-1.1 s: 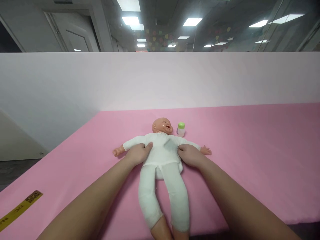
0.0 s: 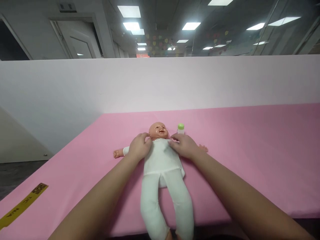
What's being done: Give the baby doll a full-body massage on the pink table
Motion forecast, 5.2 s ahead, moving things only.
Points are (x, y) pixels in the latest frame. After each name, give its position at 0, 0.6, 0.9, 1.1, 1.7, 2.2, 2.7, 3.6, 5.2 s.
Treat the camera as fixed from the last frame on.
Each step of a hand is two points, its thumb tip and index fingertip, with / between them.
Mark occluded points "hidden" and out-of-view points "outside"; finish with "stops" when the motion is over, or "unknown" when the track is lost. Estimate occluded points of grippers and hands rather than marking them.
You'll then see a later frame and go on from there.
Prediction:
left hand: (149, 137)/(151, 137) (156, 126)/(155, 124) (158, 127)/(155, 124) (159, 127)/(155, 124) (155, 128)/(154, 124) (159, 127)/(155, 125) (154, 127)/(154, 124) (155, 127)/(153, 125) (158, 127)/(154, 125)
right hand: (170, 141)/(170, 140) (165, 124)/(163, 123) (164, 126)/(164, 123) (161, 127)/(164, 123) (165, 128)/(164, 122) (162, 127)/(164, 123) (166, 128)/(164, 123) (164, 126)/(163, 123) (161, 128)/(162, 123)

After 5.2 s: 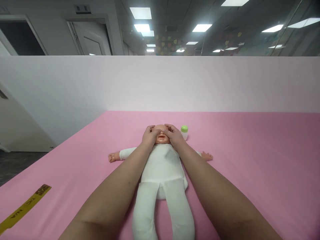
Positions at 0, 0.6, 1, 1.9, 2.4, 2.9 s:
right hand: (163, 130)/(165, 125) (166, 130)/(166, 125) (163, 130)/(165, 125) (165, 131)/(165, 124) (166, 128)/(166, 125) (163, 138)/(166, 123)

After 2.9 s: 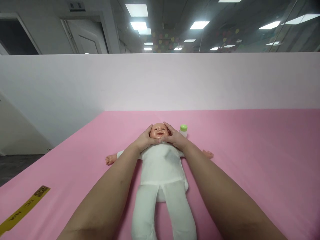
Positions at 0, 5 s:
baby doll in white bodysuit: (162, 169) (162, 160)
left hand: (160, 139)/(152, 125) (160, 131)/(156, 126)
right hand: (162, 137)/(165, 122) (166, 130)/(167, 126)

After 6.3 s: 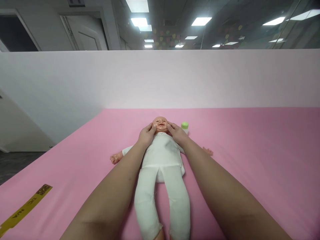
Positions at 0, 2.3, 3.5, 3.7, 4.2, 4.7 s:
left hand: (157, 125)/(156, 124) (154, 125)/(155, 124) (178, 116)/(179, 122) (176, 118)/(178, 124) (156, 120)/(163, 121) (138, 129)/(150, 129)
right hand: (167, 125)/(166, 122) (170, 125)/(167, 123) (181, 131)/(181, 122) (181, 129)/(181, 122) (182, 131)/(182, 122) (138, 168)/(135, 141)

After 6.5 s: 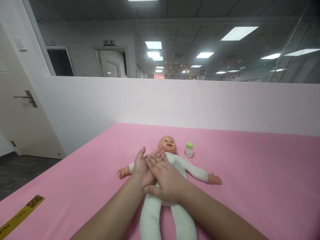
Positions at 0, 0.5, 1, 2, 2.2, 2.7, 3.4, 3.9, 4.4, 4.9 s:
left hand: (147, 147)/(160, 149) (138, 145)/(150, 145) (148, 148)/(160, 149) (143, 146)/(156, 148) (136, 144)/(148, 145) (145, 147)/(159, 148) (143, 146)/(158, 147) (159, 155)/(162, 155) (160, 164)/(161, 157) (162, 172)/(167, 163)
right hand: (144, 190)/(146, 159) (140, 200)/(141, 164) (144, 186)/(148, 159) (142, 190)/(147, 159) (141, 200)/(142, 163) (141, 189)/(146, 158) (140, 198)/(144, 160) (166, 187)/(161, 170) (170, 201)/(162, 175) (178, 164)/(175, 157)

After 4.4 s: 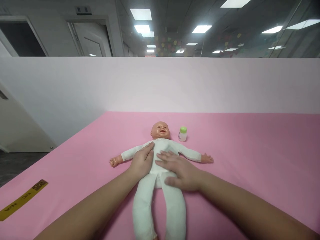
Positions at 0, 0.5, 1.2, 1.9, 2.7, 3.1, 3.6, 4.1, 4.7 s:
left hand: (153, 150)/(155, 142) (156, 157)/(160, 148) (169, 160)/(172, 148) (155, 147)/(157, 142) (154, 146)/(156, 141) (154, 149)/(157, 141) (163, 173)/(173, 164) (166, 153)/(166, 141) (153, 144)/(156, 140)
right hand: (163, 183)/(155, 160) (172, 148)/(169, 142) (171, 149)/(167, 143) (171, 160)/(166, 151) (168, 151)/(166, 141) (171, 148)/(168, 142) (171, 147)/(168, 141) (172, 148)/(167, 141) (172, 166)/(162, 165)

